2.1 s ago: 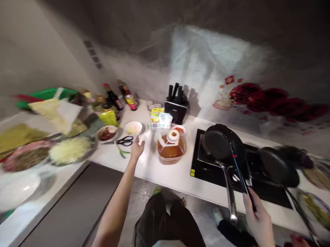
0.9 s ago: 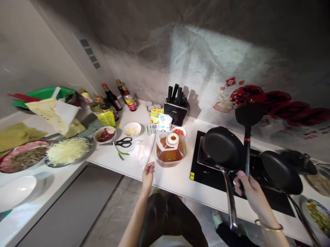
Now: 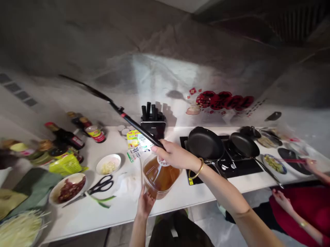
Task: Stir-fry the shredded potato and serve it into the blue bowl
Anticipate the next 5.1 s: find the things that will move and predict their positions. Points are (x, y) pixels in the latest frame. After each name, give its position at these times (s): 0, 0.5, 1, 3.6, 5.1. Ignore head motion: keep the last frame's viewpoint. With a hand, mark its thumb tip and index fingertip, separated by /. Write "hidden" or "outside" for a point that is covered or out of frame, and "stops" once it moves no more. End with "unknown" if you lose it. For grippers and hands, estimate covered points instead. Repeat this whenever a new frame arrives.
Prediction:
black spatula: (121, 112) (167, 128) (186, 122) (187, 122) (137, 128)
large plastic jug of cooking oil: (160, 174) (166, 179) (180, 164) (176, 160) (171, 168)
right hand: (154, 148)/(159, 153) (187, 154)/(188, 151) (199, 144)/(196, 144) (196, 140)/(193, 141) (165, 146)/(166, 143)

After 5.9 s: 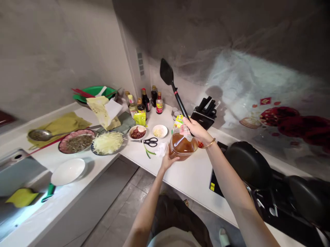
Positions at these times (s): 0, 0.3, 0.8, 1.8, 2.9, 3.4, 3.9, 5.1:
black spatula: (176, 93) (202, 95) (242, 146) (320, 246) (303, 235) hidden hidden (159, 138)
right hand: (182, 118)/(182, 122) (208, 125)/(205, 129) unknown

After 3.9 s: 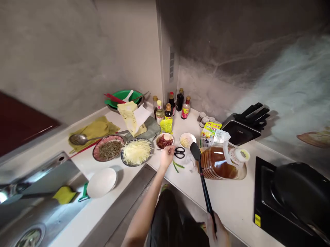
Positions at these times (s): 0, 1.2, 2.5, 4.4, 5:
chopped garlic: (186, 141) (182, 140) (182, 142) hidden (187, 133)
left hand: (173, 150)/(176, 148) (180, 138)/(182, 139) (180, 140)/(182, 141) unknown

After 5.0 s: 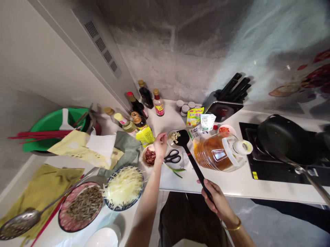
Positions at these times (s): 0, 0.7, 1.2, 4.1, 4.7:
black spatula: (192, 161) (260, 168) outside outside outside
blue and white patterned bowl: (124, 188) (124, 188) hidden (310, 203) (321, 136)
pile of shredded potato: (124, 186) (124, 186) hidden (264, 177) (292, 141)
chopped garlic: (175, 137) (239, 117) outside outside hidden
left hand: (166, 136)/(167, 134) (165, 146)/(165, 144) (282, 218)/(271, 204) (321, 226)/(297, 202) outside/(319, 124)
right hand: (205, 179)/(198, 182) outside/(288, 237) outside outside outside

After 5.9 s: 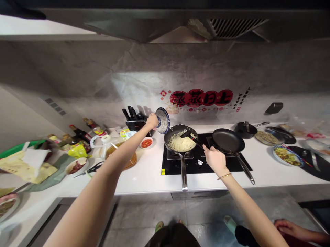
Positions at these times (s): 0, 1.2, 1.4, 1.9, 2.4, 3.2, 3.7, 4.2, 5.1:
black spatula: (197, 143) (194, 143) (188, 147) (191, 149) (192, 152) (193, 149) (197, 153) (193, 140) (195, 136)
blue and white patterned bowl: (162, 121) (145, 155) (143, 171) (140, 172) stops
left hand: (158, 120)/(155, 115) (141, 161)/(138, 157) (140, 176)/(139, 174) (136, 176)/(134, 172) (152, 169)/(153, 169) (143, 149)/(145, 147) (150, 172)/(152, 171) (155, 184)/(156, 184) (182, 178)/(186, 183)
right hand: (207, 151)/(204, 145) (203, 160)/(203, 160) (197, 164)/(200, 169) (199, 165)/(203, 171) (199, 168)/(202, 175) (199, 166)/(202, 170) (201, 157)/(202, 153) (199, 144)/(200, 143) (199, 139)/(198, 137)

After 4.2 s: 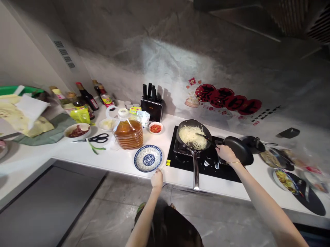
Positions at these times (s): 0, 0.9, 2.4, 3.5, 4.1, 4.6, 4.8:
black spatula: (211, 142) (214, 138) (201, 140) (206, 138) (206, 140) (204, 138) (207, 144)
white and teal salt bag: (143, 119) (143, 119) (143, 119) (138, 172) (160, 170) (154, 160) (150, 156)
left hand: (159, 173)/(159, 173) (194, 178)/(195, 182) (160, 146)/(159, 143) (140, 171)/(140, 165) (158, 169)/(161, 165) (162, 162)/(157, 155) (168, 160)/(158, 152)
right hand: (218, 148)/(217, 146) (219, 142)/(217, 140) (214, 148)/(211, 146) (213, 143)/(211, 141) (216, 147)/(214, 143) (215, 148)/(212, 144) (217, 152)/(213, 148)

